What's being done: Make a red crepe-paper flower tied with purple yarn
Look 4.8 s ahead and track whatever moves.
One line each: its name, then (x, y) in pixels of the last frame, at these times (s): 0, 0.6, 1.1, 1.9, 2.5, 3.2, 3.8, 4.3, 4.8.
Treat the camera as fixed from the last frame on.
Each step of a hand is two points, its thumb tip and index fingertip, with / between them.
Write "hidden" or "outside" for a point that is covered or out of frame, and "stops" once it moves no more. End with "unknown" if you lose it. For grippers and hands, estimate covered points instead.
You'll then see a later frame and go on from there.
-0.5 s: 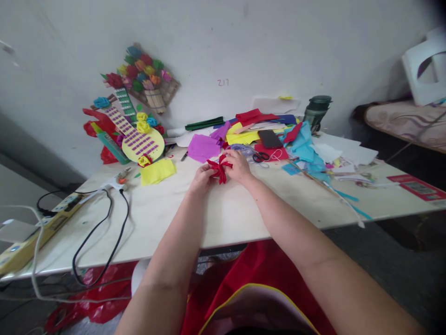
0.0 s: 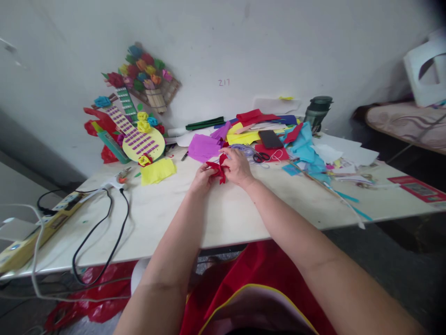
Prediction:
left hand: (218, 171)/(215, 166) (216, 170)/(214, 167) (218, 171)/(216, 167) (217, 174)/(219, 173) stops

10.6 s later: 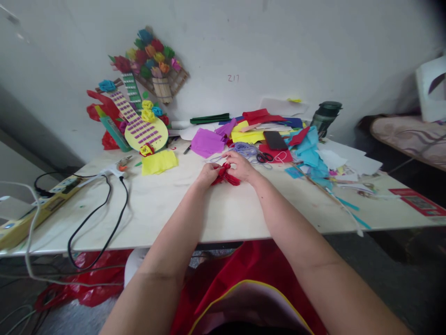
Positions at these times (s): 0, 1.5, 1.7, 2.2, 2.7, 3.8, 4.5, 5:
left hand: (227, 169)/(224, 174) (225, 171)/(224, 173) (224, 169)/(223, 171) (221, 168)/(220, 170) (225, 167)/(221, 169) stops
right hand: (228, 169)/(227, 170) (226, 172)/(225, 174) (227, 168)/(222, 169) (224, 168)/(220, 170) (224, 169)/(221, 172) (222, 168)/(217, 170) (223, 168)/(219, 168) (221, 166)/(216, 167)

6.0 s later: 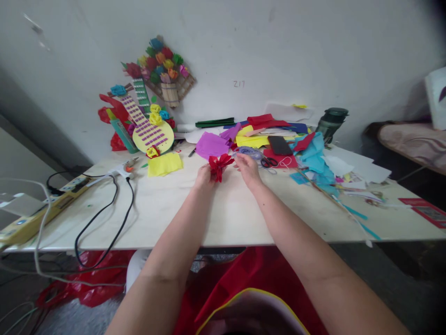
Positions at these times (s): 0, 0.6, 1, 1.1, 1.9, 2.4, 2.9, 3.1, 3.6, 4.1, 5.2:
red crepe-paper flower: (220, 167) (226, 169) (227, 171) (227, 172) stops
left hand: (218, 162)/(218, 161) (224, 167)/(225, 164) (224, 167)/(226, 161) (224, 167)/(226, 162) (225, 171)/(225, 161) stops
right hand: (235, 158)/(234, 155) (234, 163)/(233, 159) (232, 162)/(232, 156) (232, 164)/(231, 156) (230, 162)/(231, 156) (232, 162)/(233, 157) (232, 161)/(231, 157) (232, 161)/(230, 157) (234, 166)/(231, 158) (236, 166)/(234, 163) (233, 166)/(235, 167)

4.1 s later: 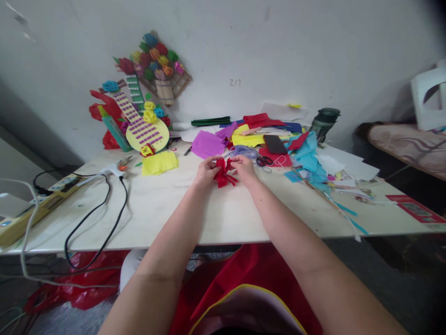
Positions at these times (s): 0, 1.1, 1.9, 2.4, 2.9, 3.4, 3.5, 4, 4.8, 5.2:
right hand: (231, 164)/(230, 161) (229, 164)/(231, 165) (226, 168)/(228, 170) (225, 167)/(227, 168) (226, 168)/(226, 167) (224, 169)/(223, 167) (225, 170)/(223, 168) (228, 174)/(223, 172) (225, 169)/(224, 168) (224, 172)/(223, 172)

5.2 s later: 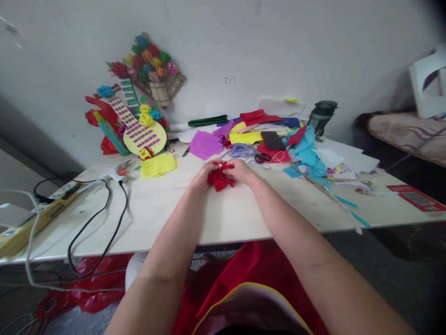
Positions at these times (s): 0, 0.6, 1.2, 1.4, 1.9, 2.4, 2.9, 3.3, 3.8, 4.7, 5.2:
red crepe-paper flower: (220, 176) (222, 167) (221, 170) (222, 170) (222, 170) (221, 169) (220, 168) (220, 167) (219, 169) (217, 175) (219, 174)
left hand: (220, 168)/(223, 162) (221, 166)/(223, 165) (222, 164)/(221, 166) (222, 162)/(219, 167) (220, 164)/(218, 169) (221, 165)/(220, 162) (219, 166)/(217, 164) (220, 165)/(218, 163) (217, 165)/(217, 160) (218, 166)/(214, 170) (218, 164)/(216, 170)
right hand: (222, 171)/(221, 171) (226, 162)/(225, 164) (224, 165)/(223, 164) (224, 167)/(223, 164) (224, 165)/(225, 167) (226, 164)/(226, 165) (226, 162)/(225, 165) (225, 162)/(225, 165) (225, 164)/(223, 167) (220, 169)/(219, 174) (222, 169)/(220, 167)

